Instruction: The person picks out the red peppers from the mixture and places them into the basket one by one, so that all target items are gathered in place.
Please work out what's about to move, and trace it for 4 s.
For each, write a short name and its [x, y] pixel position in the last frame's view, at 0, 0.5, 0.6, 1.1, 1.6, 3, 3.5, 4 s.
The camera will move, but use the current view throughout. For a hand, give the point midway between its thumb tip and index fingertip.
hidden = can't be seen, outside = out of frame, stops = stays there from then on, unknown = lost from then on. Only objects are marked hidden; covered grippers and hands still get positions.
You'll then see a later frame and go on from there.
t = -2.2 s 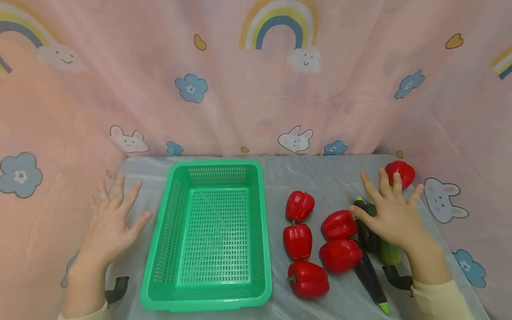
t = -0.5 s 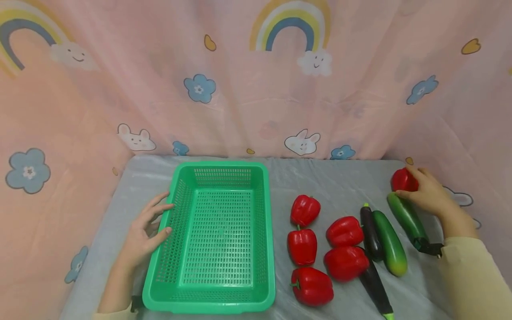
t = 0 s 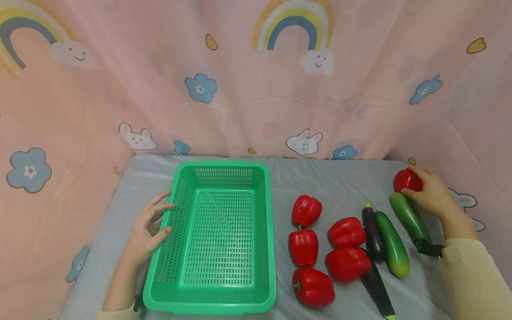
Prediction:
red bell pepper: [408, 181] [408, 181] [408, 181] [399, 178] [386, 175] [329, 177] [318, 174] [302, 173]
right hand: [416, 177] [416, 177] [415, 177] [404, 175] [393, 175] [339, 179] [328, 176] [312, 173]

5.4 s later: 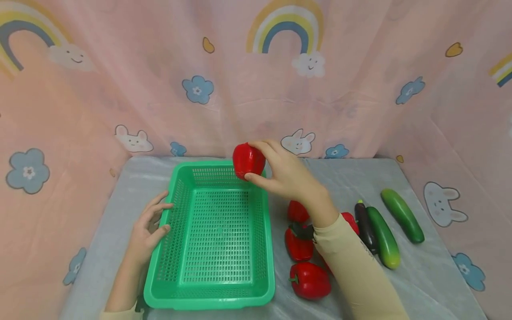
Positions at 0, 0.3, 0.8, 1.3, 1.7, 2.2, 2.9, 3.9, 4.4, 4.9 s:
red bell pepper: [249, 161] [242, 160] [225, 161] [212, 164] [198, 168] [192, 174] [194, 182] [200, 194] stops
right hand: [258, 160] [251, 160] [235, 159] [221, 162] [208, 166] [202, 171] [206, 181] [211, 192] [213, 194] [215, 195]

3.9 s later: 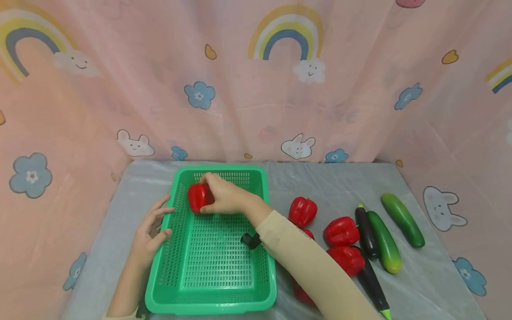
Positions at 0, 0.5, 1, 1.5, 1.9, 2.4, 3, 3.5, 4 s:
right hand: [212, 196] [214, 198] [216, 198] [217, 199] [216, 200] [214, 199] [216, 188] [219, 188] [225, 192]

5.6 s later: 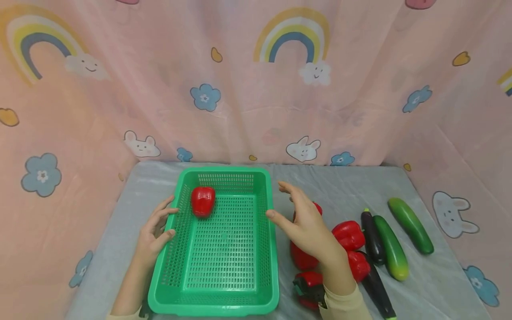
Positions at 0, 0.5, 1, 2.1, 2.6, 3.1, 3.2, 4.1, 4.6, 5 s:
red bell pepper: [309, 213] [309, 213] [309, 213] [309, 213] [305, 214] [305, 213] [305, 214] [302, 208] [297, 203] [294, 199]
right hand: [283, 197] [297, 195] [304, 198] [310, 206] [310, 211] [311, 211] [311, 211] [308, 207] [304, 203] [301, 201]

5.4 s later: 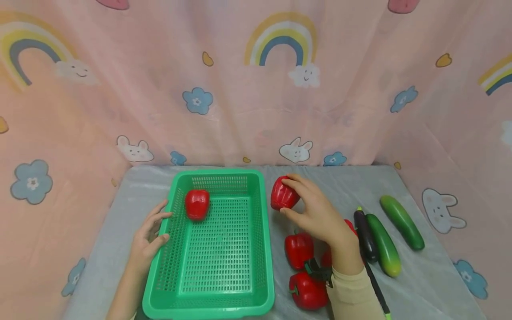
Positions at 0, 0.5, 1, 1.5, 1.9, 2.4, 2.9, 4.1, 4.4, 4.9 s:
red bell pepper: [285, 194] [264, 187] [244, 186] [232, 185] [226, 184] [222, 190] [220, 200] [220, 205] stops
right hand: [292, 197] [271, 190] [251, 189] [239, 185] [234, 181] [229, 187] [227, 196] [226, 201] stops

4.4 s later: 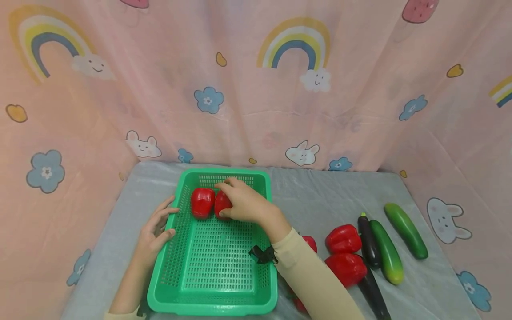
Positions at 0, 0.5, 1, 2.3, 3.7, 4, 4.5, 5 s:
red bell pepper: [308, 245] [308, 245] [308, 245] [308, 245] [304, 255] [304, 254] [304, 251] [303, 242]
right hand: [228, 199] [231, 202] [239, 205] [273, 208] [308, 254] [307, 254] [307, 251] [306, 243]

